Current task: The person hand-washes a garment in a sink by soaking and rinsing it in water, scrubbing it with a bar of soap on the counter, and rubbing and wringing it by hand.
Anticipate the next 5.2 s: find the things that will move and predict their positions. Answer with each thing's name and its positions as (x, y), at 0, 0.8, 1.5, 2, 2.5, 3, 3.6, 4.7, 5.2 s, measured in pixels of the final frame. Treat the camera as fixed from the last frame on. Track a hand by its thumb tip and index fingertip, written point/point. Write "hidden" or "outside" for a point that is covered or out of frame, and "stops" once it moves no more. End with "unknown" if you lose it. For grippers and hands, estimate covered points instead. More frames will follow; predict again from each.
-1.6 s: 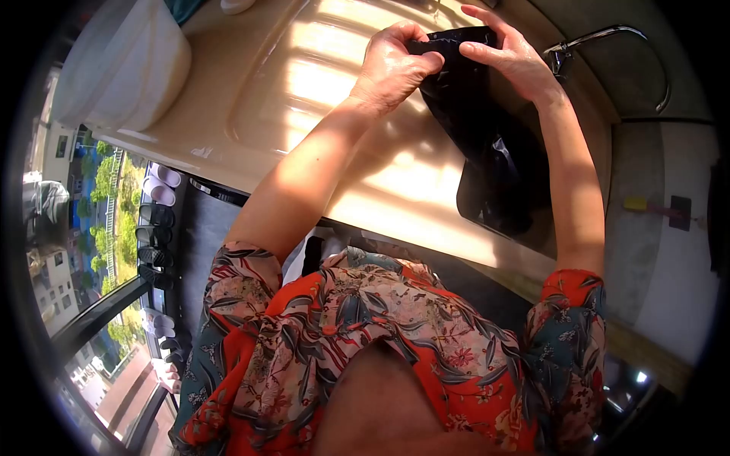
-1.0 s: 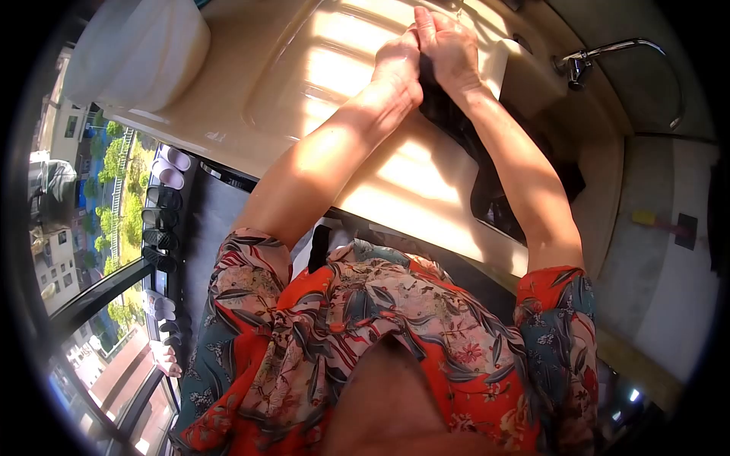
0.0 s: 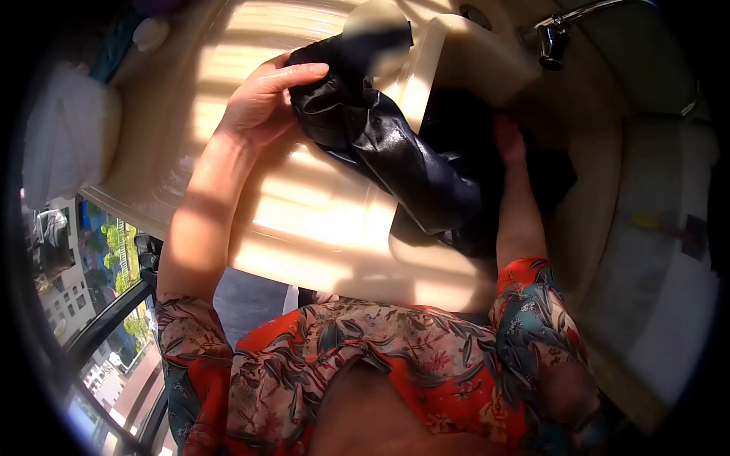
dark navy garment: (411, 160) (425, 145) (390, 157) (381, 160) (380, 147) (386, 143) (398, 169) (396, 165) (391, 175)
left hand: (321, 65)/(339, 58) (451, 81)/(456, 76) (407, 87)/(407, 78) (405, 114)/(384, 92) (372, 59)/(373, 58) (382, 59)/(384, 47) (405, 92)/(410, 97) (416, 103)/(412, 102) (409, 109)/(411, 108)
right hand: (515, 122)/(504, 116) (463, 70)/(457, 63) (419, 99)/(403, 97) (407, 75)/(401, 58) (420, 88)/(410, 82) (420, 73)/(415, 70) (414, 89)/(415, 99) (422, 94)/(427, 95) (409, 92)/(408, 103)

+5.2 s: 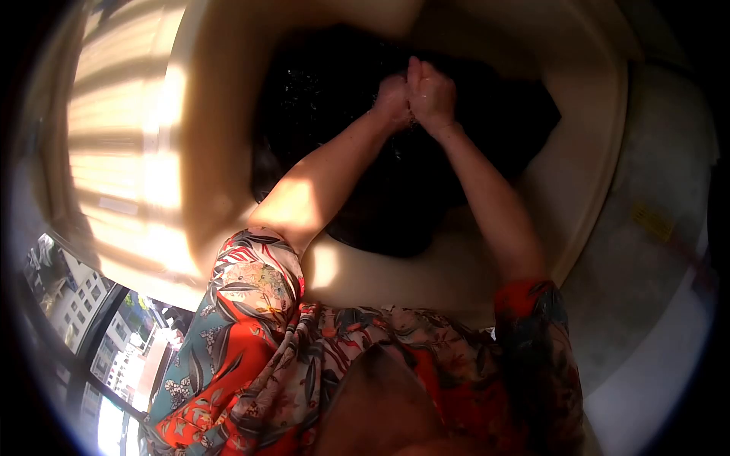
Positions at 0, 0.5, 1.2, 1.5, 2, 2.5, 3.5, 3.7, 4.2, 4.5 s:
dark navy garment: (399, 165) (417, 152) (406, 157) (418, 149) (416, 142) (419, 143) (419, 149) (424, 144) (407, 177) (407, 172)
left hand: (418, 84)/(419, 82) (430, 32)/(434, 51) (426, 77)/(421, 75) (450, 38)/(440, 47) (418, 61)/(417, 52) (445, 80)/(433, 62) (427, 63)/(427, 64) (442, 63)/(424, 53) (403, 61)/(411, 61) (407, 68)/(414, 62)
right hand: (417, 65)/(416, 77) (479, 37)/(476, 44) (415, 55)/(418, 67) (501, 33)/(499, 34) (475, 44)/(477, 46) (529, 39)/(522, 46) (452, 50)/(455, 62) (523, 41)/(521, 46) (401, 70)/(413, 71) (410, 79)/(408, 81)

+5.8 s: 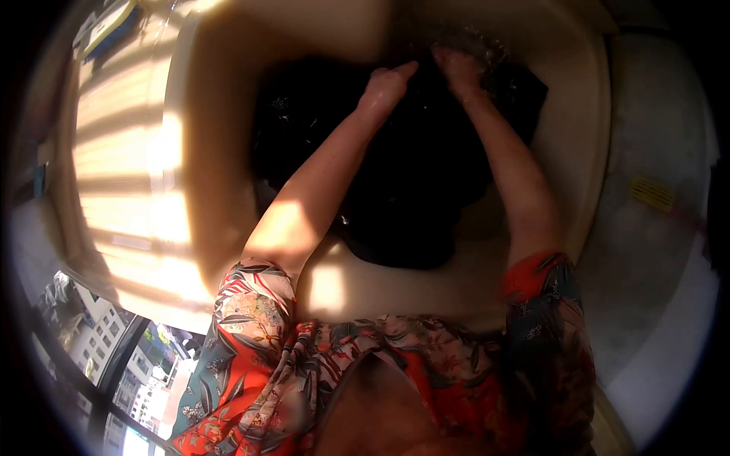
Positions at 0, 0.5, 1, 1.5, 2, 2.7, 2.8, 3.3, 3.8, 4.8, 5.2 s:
dark navy garment: (408, 160) (410, 181) (402, 156) (394, 187) (396, 159) (405, 154) (405, 160) (406, 169) (433, 180) (423, 156) (404, 156)
left hand: (417, 79)/(405, 71) (417, 131)/(414, 118) (390, 67)/(400, 74) (376, 88)/(379, 91) (383, 82)/(378, 74) (382, 60)/(389, 71) (388, 59)/(396, 70) (377, 185)/(393, 120) (359, 151)/(394, 127) (332, 91)/(353, 103) (391, 93)/(357, 71)
right hand: (431, 48)/(435, 58) (479, 139)/(482, 136) (431, 50)/(436, 53) (377, 98)/(381, 102) (422, 76)/(430, 58) (459, 36)/(471, 47) (413, 61)/(428, 58) (428, 192)/(437, 152) (556, 132)/(550, 96) (331, 133)/(350, 129) (466, 57)/(458, 67)

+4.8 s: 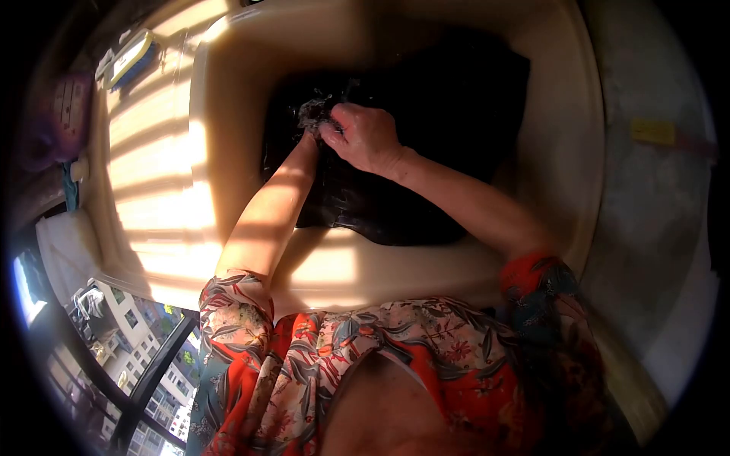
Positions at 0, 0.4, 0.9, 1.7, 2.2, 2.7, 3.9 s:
dark navy garment: (416, 137) (402, 141) (425, 134) (374, 147) (376, 147) (380, 142) (404, 140)
left hand: (330, 93)/(350, 101) (371, 83)/(345, 72) (341, 95)/(353, 91) (304, 132)/(296, 98) (285, 158)/(304, 122) (329, 176)/(293, 175) (378, 107)/(379, 92)
right hand: (324, 124)/(341, 119) (444, 41)/(443, 53) (335, 125)/(353, 126) (440, 118)/(456, 88) (465, 108)/(469, 92) (476, 63)/(484, 54) (446, 69)/(454, 57)

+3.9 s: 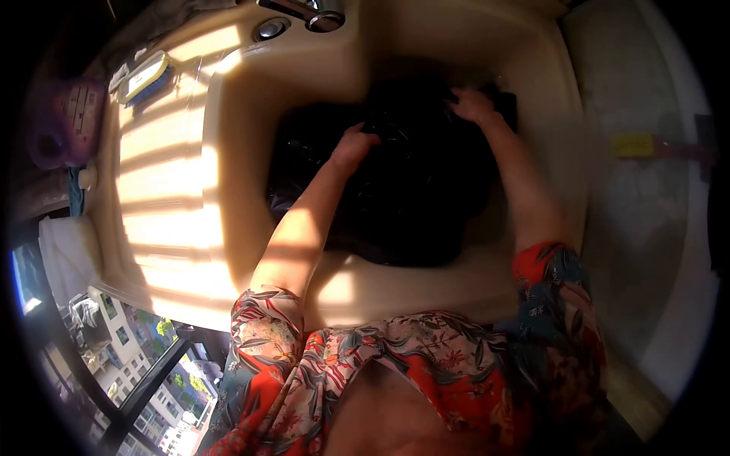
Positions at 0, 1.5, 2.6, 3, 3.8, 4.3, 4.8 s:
dark navy garment: (405, 171) (411, 175) (405, 188) (409, 179) (422, 164) (420, 149) (460, 116)
left hand: (381, 139)/(382, 125) (452, 116)/(467, 73) (390, 126)/(391, 128) (388, 151)/(388, 125) (363, 207)/(343, 169) (272, 129)/(281, 90) (432, 211)/(408, 154)
right hand: (444, 103)/(451, 90) (498, 94)/(489, 62) (393, 93)/(405, 89) (438, 122)/(444, 107) (479, 86)/(474, 55) unknown

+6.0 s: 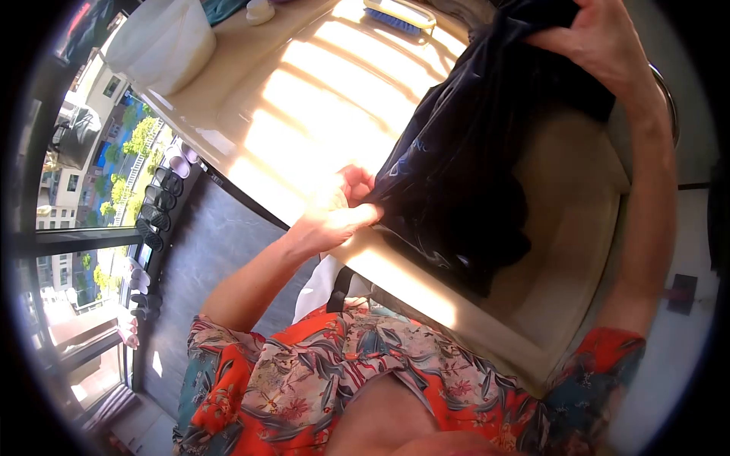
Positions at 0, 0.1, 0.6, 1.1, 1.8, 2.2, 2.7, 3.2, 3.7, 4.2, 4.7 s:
dark navy garment: (462, 154) (464, 151) (475, 153) (424, 148) (423, 138) (438, 154) (439, 158) (442, 155) (429, 145) (395, 131) (408, 119)
left hand: (374, 208)/(379, 190) (397, 227)/(400, 213) (411, 69)/(409, 69) (354, 45)/(345, 32) (346, 27)/(354, 12) (215, 18)/(216, 26) (230, 39)/(227, 45) (223, 32)/(222, 37) (384, 11)/(381, 15) (405, 100)/(403, 96) (430, 150)/(435, 149)
right hand: (531, 33)/(525, 0) (470, 28)/outside (532, 169)/(536, 157) (484, 225)/(481, 219) (450, 260)/(462, 237) (468, 264)/(478, 244) (463, 259)/(477, 241) (469, 262)/(481, 245) (459, 225)/(464, 210) (414, 194)/(425, 178) (439, 209)/(445, 195)

